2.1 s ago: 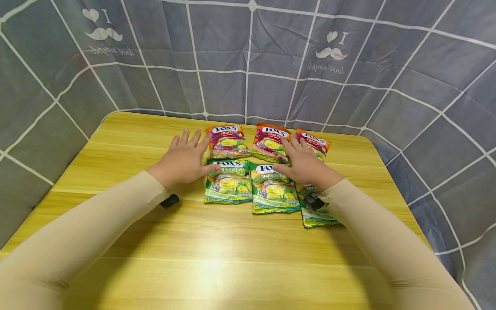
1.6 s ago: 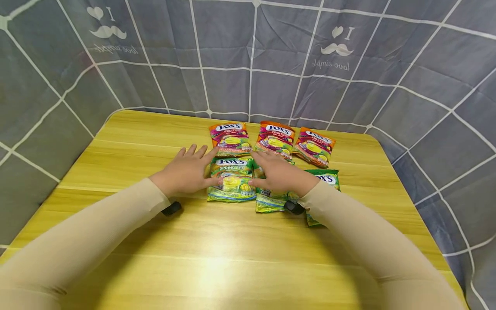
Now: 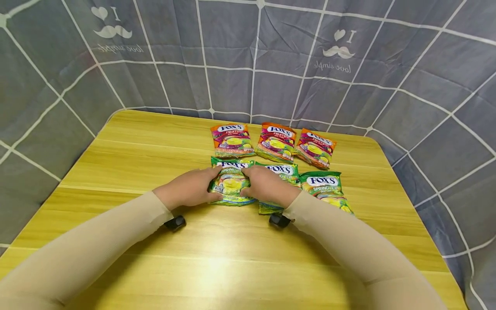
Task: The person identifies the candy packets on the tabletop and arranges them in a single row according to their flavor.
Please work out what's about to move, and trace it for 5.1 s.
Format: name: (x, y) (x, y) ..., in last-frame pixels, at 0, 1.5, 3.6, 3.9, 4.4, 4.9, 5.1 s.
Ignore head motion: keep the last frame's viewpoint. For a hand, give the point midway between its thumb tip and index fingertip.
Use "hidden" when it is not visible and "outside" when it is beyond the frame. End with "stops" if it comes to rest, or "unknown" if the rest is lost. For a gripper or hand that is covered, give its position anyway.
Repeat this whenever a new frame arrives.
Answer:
green Fox's candy packet: (233, 182) (144, 163) (120, 159) stops
left hand: (219, 181) (136, 157) unknown
right hand: (236, 181) (149, 168) (130, 164) (130, 164) (133, 165) (149, 172) (167, 171)

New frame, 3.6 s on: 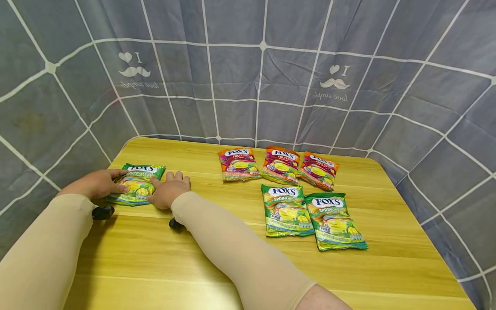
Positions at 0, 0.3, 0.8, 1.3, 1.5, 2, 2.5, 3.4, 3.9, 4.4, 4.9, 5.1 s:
green Fox's candy packet: (287, 210) (287, 210) (287, 210) (287, 210) (287, 210) (287, 210) (287, 210) (288, 211) (289, 211) (287, 209) (269, 198) (254, 193)
right hand: (143, 188) (143, 188) (146, 189) (161, 195) (178, 195) (248, 190) (280, 199) (292, 205) (291, 206) (290, 206) (279, 198) (266, 194)

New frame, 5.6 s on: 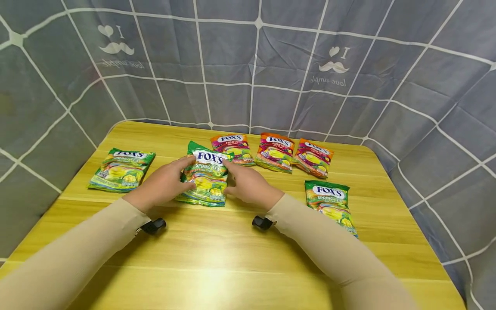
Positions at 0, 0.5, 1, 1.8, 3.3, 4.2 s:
green Fox's candy packet: (205, 175) (181, 173) (179, 175) stops
left hand: (194, 170) (172, 168) (170, 171) (168, 175) unknown
right hand: (219, 175) (194, 173) (188, 176) stops

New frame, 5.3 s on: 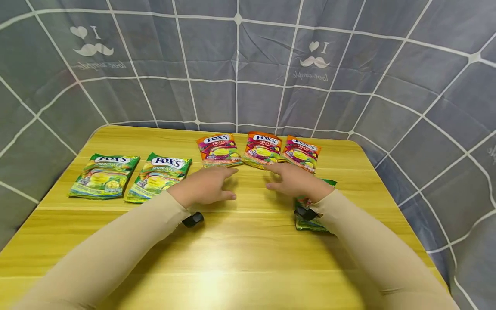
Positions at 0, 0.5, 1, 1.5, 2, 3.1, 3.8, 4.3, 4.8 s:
green Fox's candy packet: (316, 210) (316, 210) (319, 206) (307, 205) (291, 200) (224, 188) (215, 186) stops
left hand: (234, 182) (280, 193) (297, 201) (295, 199) (273, 193) (214, 182) (205, 185) stops
right hand: (262, 176) (310, 193) (322, 200) (313, 197) (296, 194) (234, 180) (225, 181) stops

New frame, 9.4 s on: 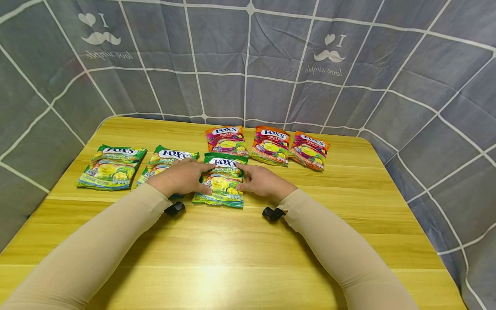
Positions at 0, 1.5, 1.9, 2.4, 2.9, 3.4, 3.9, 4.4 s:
right hand: (231, 175) (232, 175) (231, 175) (231, 175) (231, 175) (233, 174) (244, 150) (238, 140)

